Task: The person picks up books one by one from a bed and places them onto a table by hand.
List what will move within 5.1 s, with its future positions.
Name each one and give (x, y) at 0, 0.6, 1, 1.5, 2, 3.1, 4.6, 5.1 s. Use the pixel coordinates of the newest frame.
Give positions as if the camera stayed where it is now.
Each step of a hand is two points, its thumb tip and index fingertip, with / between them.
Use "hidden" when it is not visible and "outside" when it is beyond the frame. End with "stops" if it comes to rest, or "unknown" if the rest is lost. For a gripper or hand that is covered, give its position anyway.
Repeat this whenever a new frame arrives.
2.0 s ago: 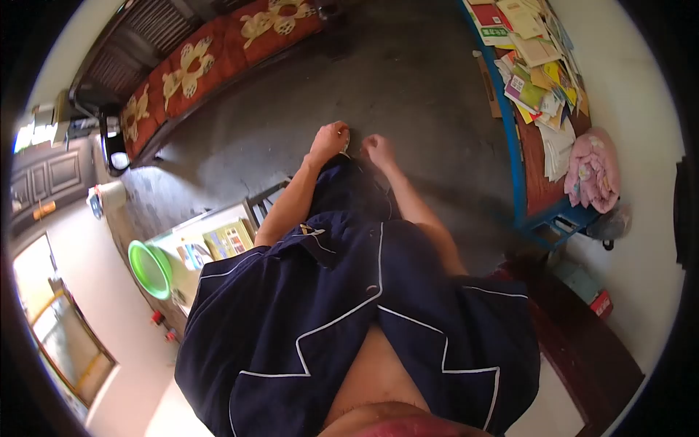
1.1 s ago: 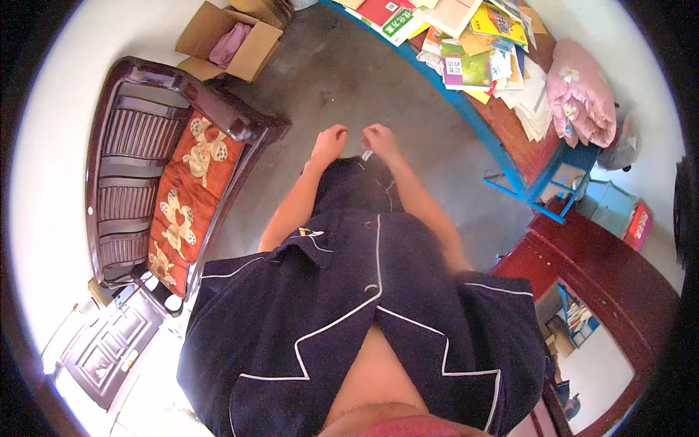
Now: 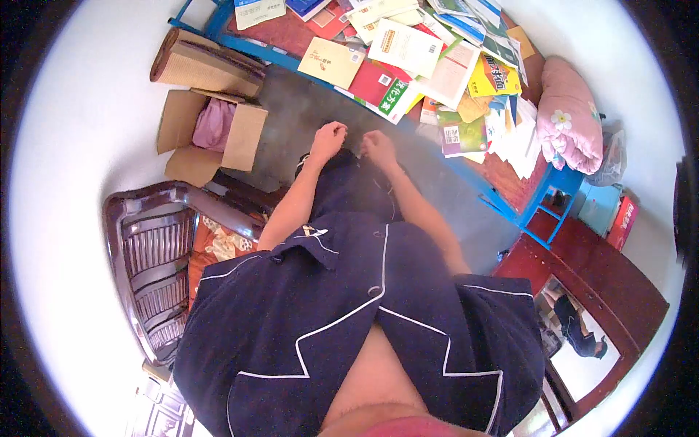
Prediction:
yellow book with cream back cover: (405, 48) (405, 48) (405, 48) (405, 50) (405, 51) (408, 35) (389, 220) (366, 278)
left hand: (342, 129)/(344, 129) (359, 72)/(359, 74) (375, 59)/(373, 60) (384, 43)/(374, 38) (389, 41)/(383, 42) (382, 10)/(380, 21) (413, 220)/(408, 206) (388, 290)/(389, 279)
right hand: (366, 139)/(365, 137) (378, 81)/(376, 84) (382, 74)/(380, 75) (391, 59)/(393, 59) (400, 58)/(395, 60) (423, 41)/(426, 45) (378, 236)/(376, 235) (355, 287)/(351, 285)

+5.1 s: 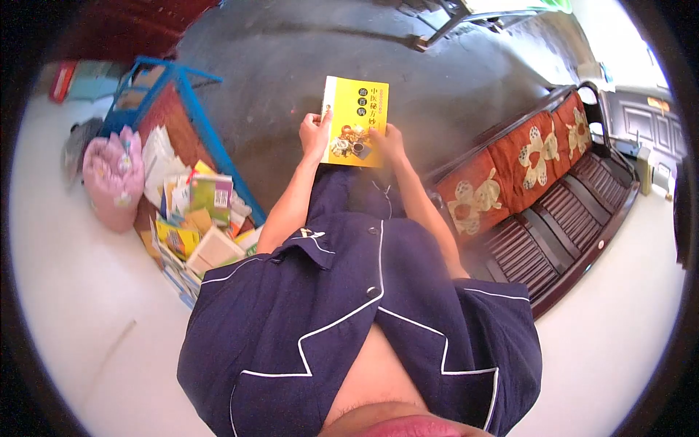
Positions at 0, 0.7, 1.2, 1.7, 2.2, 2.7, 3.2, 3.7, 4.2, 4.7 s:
yellow book with cream back cover: (355, 122) (426, 42) (462, 15) outside outside outside outside outside stops
left hand: (330, 113)/(322, 121) (417, 14)/(407, 18) outside outside outside outside outside outside outside (480, 12)/(482, 17)
right hand: (370, 131)/(375, 129) (442, 49)/(441, 52) (480, 22)/(480, 25) outside/(482, 1) (477, 1)/(475, 4) outside outside/(477, 1) outside/(485, 0) outside/(475, 5) (459, 23)/(457, 24)

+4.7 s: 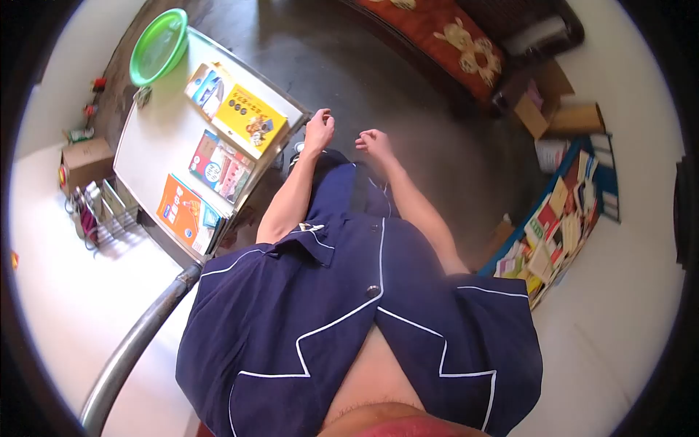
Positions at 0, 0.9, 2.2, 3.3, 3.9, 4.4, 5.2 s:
beige poetry book with red flowers: hidden (554, 195) (554, 195) (554, 195) (548, 193) (574, 201) (565, 227)
left hand: (330, 117)/(327, 110) (489, 152)/(485, 152) (559, 190)/(555, 190) (570, 202)/(566, 202) (551, 193)/(548, 188) (578, 199)/(568, 195) (573, 222)/(568, 221)
right hand: (362, 135)/(359, 136) (478, 174)/(473, 172) (552, 207)/(549, 205) (566, 207)/(563, 205) (540, 197)/(534, 201) (574, 209)/(573, 210) (560, 225)/(556, 221)

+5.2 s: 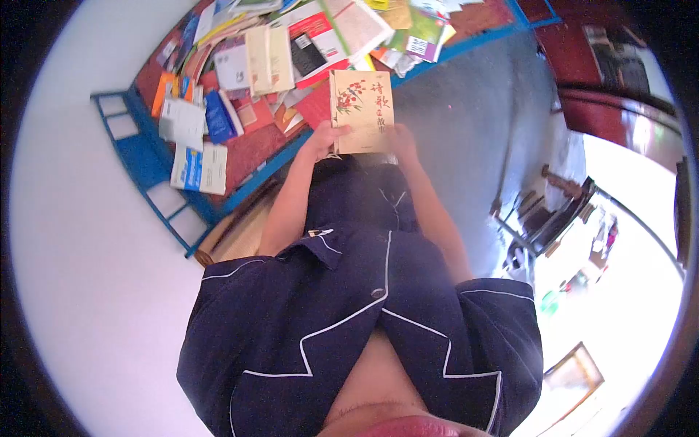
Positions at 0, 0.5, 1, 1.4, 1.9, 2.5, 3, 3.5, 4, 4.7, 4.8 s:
beige poetry book with red flowers: (362, 111) (477, 154) (513, 198) (541, 220) (546, 231) (559, 253) (560, 261) (555, 263) stops
left hand: (351, 127)/(355, 124) (461, 152)/(455, 147) (505, 189)/(502, 186) (541, 207)/(539, 206) (549, 218)/(547, 217) (563, 245)/(561, 244) (565, 253)/(563, 251) (563, 256)/(561, 256) stops
right hand: (389, 127)/(389, 130) (477, 178)/(472, 179) (507, 217)/(501, 219) (532, 232)/(527, 232) (539, 240)/(534, 239) (549, 259)/(546, 259) (553, 264)/(550, 264) (546, 261)/(543, 261) stops

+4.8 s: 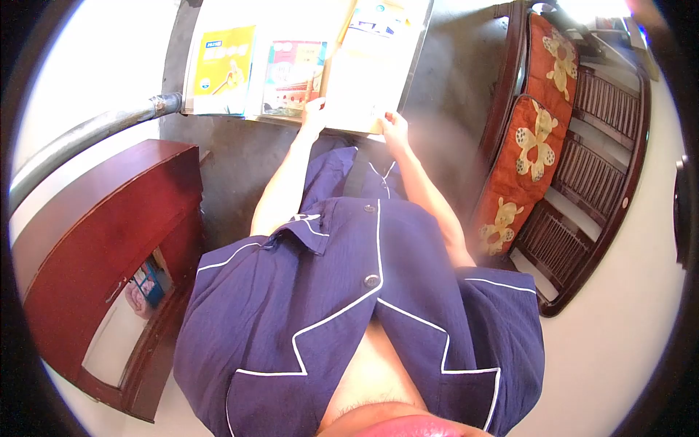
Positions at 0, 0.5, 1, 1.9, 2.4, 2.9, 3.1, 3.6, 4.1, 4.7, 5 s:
beige poetry book with red flowers: (356, 93) (364, 52) (375, 20) (375, 20) (375, 20) (375, 20) (375, 20) (375, 20) (375, 20) (375, 20) hidden
left hand: (331, 105)/(333, 104) (339, 62)/(341, 57) (345, 58)/(346, 57) (362, 66)/(364, 62) (366, 55)/(369, 50) (346, 89)/(352, 90) (342, 94)/(349, 95) (352, 125)/(355, 126) (374, 225)/(373, 225) (353, 296)/(351, 292) (363, 309)/(360, 306)
right hand: (379, 118)/(381, 114) (384, 84)/(384, 81) (384, 73)/(392, 69) (383, 67)/(379, 68) (388, 66)/(381, 65) (379, 95)/(376, 96) (380, 108)/(376, 110) (367, 172)/(365, 167) (352, 251)/(352, 245) (333, 301)/(335, 297) (345, 315)/(347, 311)

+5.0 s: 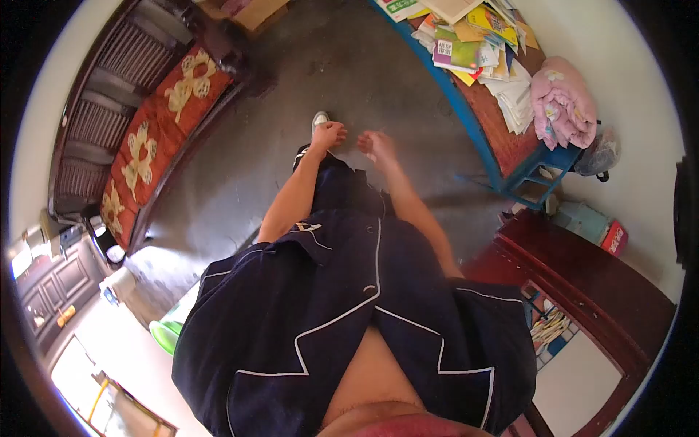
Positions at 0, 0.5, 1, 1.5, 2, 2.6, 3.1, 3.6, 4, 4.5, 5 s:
white and pink printed workbook: (450, 8) (450, 8) (450, 8) (450, 8) (450, 8) (450, 8) (453, 6) outside outside outside (429, 27)
left hand: (339, 123)/(344, 126) (342, 60)/(345, 64) (387, 17)/(388, 23) (423, 6)/(423, 12) outside/(443, 1) (449, 6)/(447, 10) (448, 6)/(446, 10) outside outside outside (433, 8)/(431, 14)
right hand: (371, 133)/(365, 133) (367, 69)/(362, 72) (413, 29)/(408, 31) (437, 18)/(431, 19) (448, 7)/(443, 9) (450, 15)/(449, 20) (449, 13)/(454, 21) outside/(461, 1) outside (456, 10)/(442, 16) (421, 32)/(410, 34)

